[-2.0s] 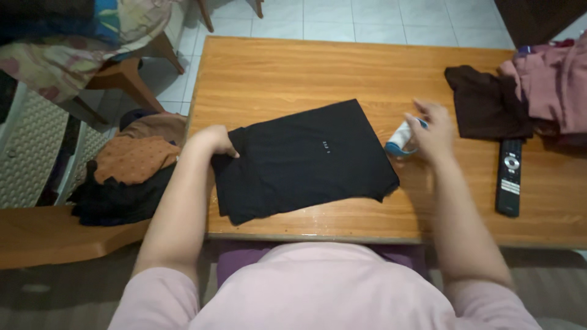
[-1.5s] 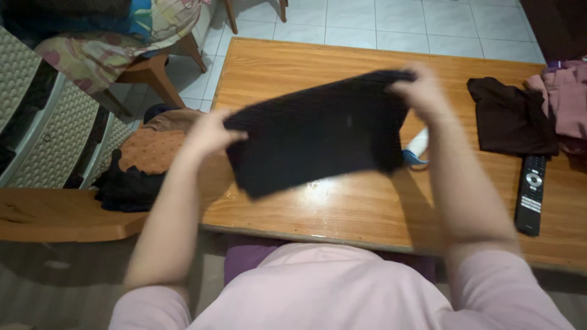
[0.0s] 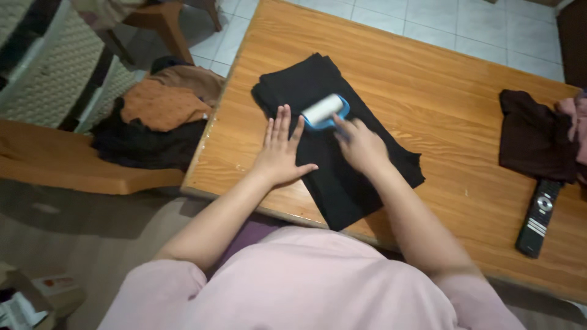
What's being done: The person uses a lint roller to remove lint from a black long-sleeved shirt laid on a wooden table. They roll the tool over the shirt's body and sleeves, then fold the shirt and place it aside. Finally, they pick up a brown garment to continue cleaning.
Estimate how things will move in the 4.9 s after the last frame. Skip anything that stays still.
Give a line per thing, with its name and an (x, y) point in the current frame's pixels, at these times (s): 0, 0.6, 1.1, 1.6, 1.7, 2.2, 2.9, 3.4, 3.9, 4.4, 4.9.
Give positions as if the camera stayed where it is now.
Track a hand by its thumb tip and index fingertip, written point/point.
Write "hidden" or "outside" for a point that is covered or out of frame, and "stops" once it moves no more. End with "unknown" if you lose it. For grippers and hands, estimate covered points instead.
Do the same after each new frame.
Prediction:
black garment: (335, 151) (335, 151) (335, 151) (335, 151) (335, 151) (333, 152) (294, 147) (287, 153) (328, 152) stops
blue lint roller: (328, 116) (382, 184) (311, 99) (402, 181) (420, 189) (456, 161) (456, 161) (436, 185) (378, 171) (357, 144) (342, 133)
left hand: (314, 169)/(300, 117) (304, 171)/(301, 140) (308, 170)/(300, 137) (306, 171)/(298, 135) (306, 171)/(300, 135) (333, 220)/(338, 193) (272, 162)/(262, 139) (344, 163)/(343, 124) (289, 169)/(285, 133) (281, 165)/(274, 128) (284, 167)/(278, 130)
right hand: (337, 138)/(335, 119) (394, 203)/(388, 179) (320, 121)/(318, 100) (420, 203)/(415, 181) (440, 210)/(439, 195) (378, 190)/(378, 163) (432, 181)/(465, 157) (438, 212)/(448, 190) (389, 185)/(387, 169) (374, 159)/(364, 144) (353, 150)/(345, 131)

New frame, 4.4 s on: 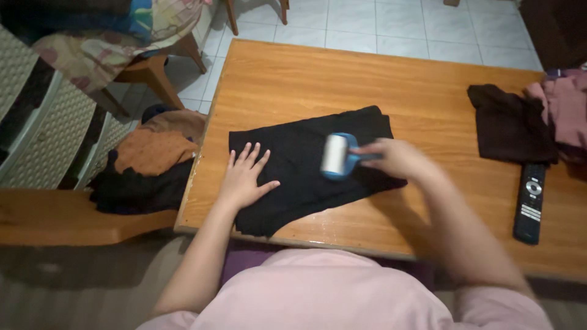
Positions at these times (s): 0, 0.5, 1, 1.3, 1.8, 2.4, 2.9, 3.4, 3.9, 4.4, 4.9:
black garment: (307, 168) (307, 168) (307, 168) (307, 168) (307, 168) (307, 168) (307, 168) (316, 174) (335, 95) (323, 179) (326, 187)
blue lint roller: (343, 156) (326, 148) (401, 179) (403, 155) (406, 156) (387, 125) (474, 186) (469, 192) (469, 192) (469, 192) (474, 192)
left hand: (278, 186)/(267, 151) (281, 186)/(271, 152) (298, 167)/(283, 139) (359, 168)/(350, 135) (358, 169)/(348, 138) (358, 168)/(348, 136) (278, 150)/(268, 127) (279, 170)/(263, 152) (254, 114)/(246, 95) (259, 218)/(270, 211) (362, 193)/(362, 164)
right hand: (366, 167)/(355, 153) (344, 160)/(334, 143) (413, 189)/(406, 169) (399, 173)/(401, 155) (404, 175)/(406, 157) (383, 140)/(386, 123) (465, 201)/(476, 184) (369, 130)/(381, 120) (429, 86)/(433, 62) (421, 208)/(409, 195) (468, 206)/(486, 183)

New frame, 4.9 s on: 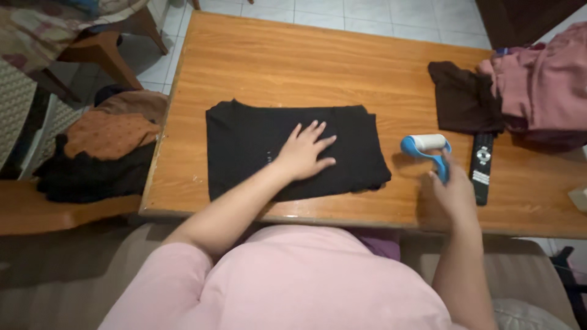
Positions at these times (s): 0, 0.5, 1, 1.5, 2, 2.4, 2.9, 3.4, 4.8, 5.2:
blue lint roller: (430, 150) (350, 115) (383, 173) (267, 159) (376, 153) (248, 137) (364, 158) (267, 137) (235, 161) (330, 125)
left hand: (332, 165)/(332, 138) (337, 178)/(324, 133) (333, 169)/(324, 129) (240, 180)/(239, 154) (240, 181)/(233, 153) (238, 182)/(217, 148) (252, 174)/(243, 165) (262, 163)/(261, 154) (220, 169)/(211, 166) (318, 128)/(309, 125)
right hand: (429, 174)/(445, 151) (354, 132)/(358, 117) (398, 196)/(395, 177) (290, 172)/(276, 152) (394, 170)/(383, 153) (271, 151)/(266, 130) (378, 170)/(373, 149) (332, 146)/(332, 128) (353, 144)/(361, 122) (363, 138)/(370, 115)

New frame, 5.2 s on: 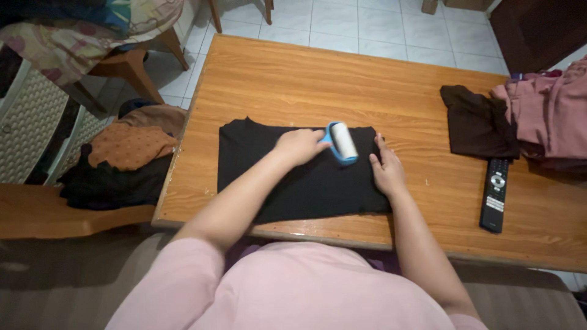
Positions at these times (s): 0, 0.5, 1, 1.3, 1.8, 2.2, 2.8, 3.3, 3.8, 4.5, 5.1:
blue lint roller: (338, 143) (211, 174) (259, 136) (190, 178) (245, 117) (182, 174) (357, 183) (192, 204) (312, 144) (388, 190) (375, 169)
left hand: (327, 144)/(318, 140) (201, 177)/(192, 179) (251, 143)/(240, 146) (185, 183)/(173, 187) (237, 121)/(228, 126) (177, 181)/(165, 185) (346, 183)/(334, 178) (183, 208)/(174, 201) (297, 164)/(292, 155) (347, 191)/(336, 149) (348, 192)/(332, 146)
right hand: (372, 155)/(380, 132) (353, 159)/(366, 135) (338, 164)/(349, 136) (336, 165)/(347, 138) (338, 162)/(350, 135) (353, 205)/(361, 150) (383, 183)/(384, 150) (368, 186)/(377, 153) (340, 193)/(338, 184) (398, 204)/(405, 188) (381, 185)/(385, 169)

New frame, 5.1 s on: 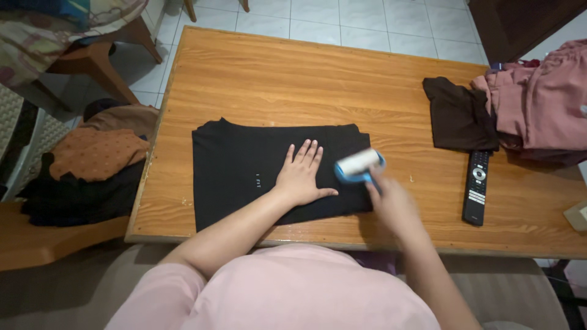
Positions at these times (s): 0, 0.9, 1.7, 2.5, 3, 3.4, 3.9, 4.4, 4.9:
blue lint roller: (361, 169) (336, 179) (258, 193) (231, 166) (322, 175) (232, 143) (417, 171) stops
left hand: (335, 194)/(317, 147) (229, 194)/(221, 157) (216, 191)/(214, 170) (223, 213)/(207, 159) (225, 203)/(216, 170) (221, 199)/(213, 169) (226, 190)/(219, 160) (261, 209)/(259, 180) (224, 181)/(237, 174)
right hand: (368, 185)/(371, 169) (359, 188)/(353, 167) (287, 196)/(273, 179) (255, 176)/(248, 154) (340, 185)/(336, 163) (253, 152)/(250, 131) (424, 181)/(437, 165) (349, 184)/(360, 176) (368, 173)/(363, 175)

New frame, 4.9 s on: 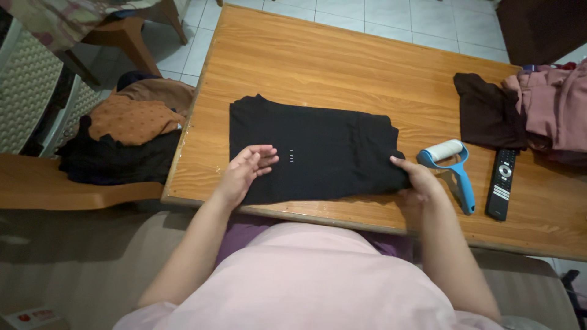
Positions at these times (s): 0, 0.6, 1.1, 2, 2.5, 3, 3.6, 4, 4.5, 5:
black garment: (315, 151) (313, 153) (266, 138) (264, 146) (263, 141) (315, 150) (328, 152) stops
blue lint roller: (449, 165) (449, 165) (449, 165) (449, 165) (449, 165) (449, 165) (364, 157) (335, 133) (382, 162) (371, 144)
left hand: (256, 153)/(269, 149) (244, 151)/(266, 146) (258, 159)/(240, 116) (246, 158)/(243, 149) (249, 166)/(236, 134) (296, 159)/(287, 131) (308, 166)/(303, 136) (305, 166)/(296, 133) (305, 181)/(311, 166) (306, 170)/(308, 161)
right hand: (394, 158)/(387, 161) (383, 156)/(390, 121) (294, 181)/(283, 155) (303, 161)/(298, 156) (277, 166)/(273, 128) (425, 162)/(464, 138) (382, 175)/(377, 161) (349, 154)/(343, 138) (393, 181)/(390, 167) (380, 164)/(380, 151)

